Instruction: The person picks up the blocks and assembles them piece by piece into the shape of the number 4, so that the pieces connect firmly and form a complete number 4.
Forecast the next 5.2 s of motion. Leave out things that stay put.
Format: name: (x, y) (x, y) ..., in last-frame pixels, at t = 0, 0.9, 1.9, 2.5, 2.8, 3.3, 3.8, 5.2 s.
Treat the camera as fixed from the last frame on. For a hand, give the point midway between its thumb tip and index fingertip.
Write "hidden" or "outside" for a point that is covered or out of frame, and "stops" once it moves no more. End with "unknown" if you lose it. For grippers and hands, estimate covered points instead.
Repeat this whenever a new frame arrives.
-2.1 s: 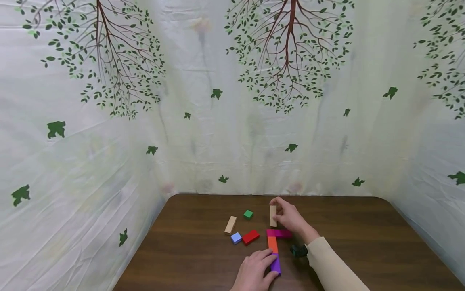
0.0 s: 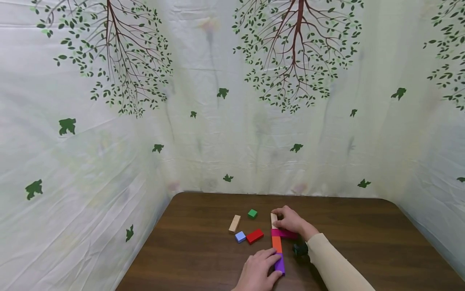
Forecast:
left hand: (276, 264) (276, 264) (272, 257) (261, 244) (254, 237) (252, 232) (251, 234) (256, 229)
right hand: (266, 218) (266, 217) (276, 223) (276, 237) (276, 240) stops

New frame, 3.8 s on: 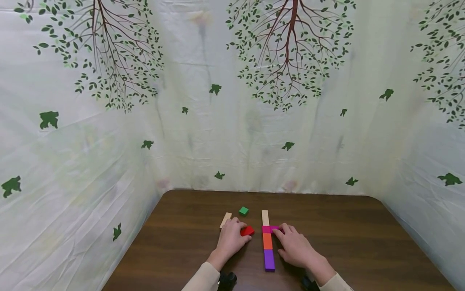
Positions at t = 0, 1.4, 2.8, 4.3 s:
left hand: (243, 231) (248, 227) (252, 230) (248, 224)

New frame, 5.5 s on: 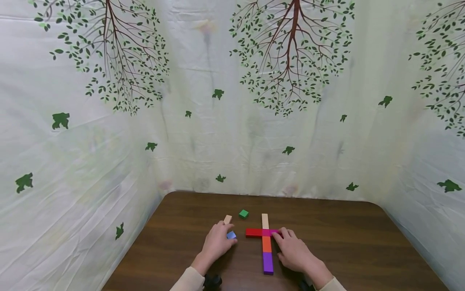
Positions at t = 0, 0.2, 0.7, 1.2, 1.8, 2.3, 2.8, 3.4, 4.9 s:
small light blue block: (231, 236) (231, 236) (232, 236) (232, 236) (233, 235) (234, 232) (238, 231) (241, 231) (243, 232)
left hand: (229, 233) (228, 235) (228, 237) (228, 236) (230, 234) (231, 232) (235, 231) (239, 231) (242, 234)

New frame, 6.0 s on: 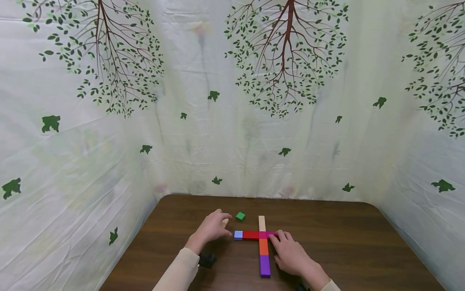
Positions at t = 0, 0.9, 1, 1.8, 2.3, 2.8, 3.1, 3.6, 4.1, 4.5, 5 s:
long plain wooden block: (225, 222) (225, 222) (225, 222) (222, 227) (224, 226) (226, 225) (229, 224) (236, 222) stops
left hand: (226, 227) (217, 223) (217, 223) (218, 225) (220, 224) (221, 222) (225, 220) (230, 217) (231, 219) (232, 222) (232, 223)

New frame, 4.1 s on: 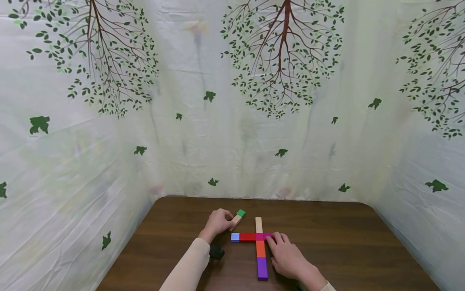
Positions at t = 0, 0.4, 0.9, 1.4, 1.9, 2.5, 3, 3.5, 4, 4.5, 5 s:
left hand: (228, 221) (228, 224) (228, 225) (229, 225) (229, 224) (227, 213) (233, 209) (233, 211) (227, 210) (228, 205) (234, 205)

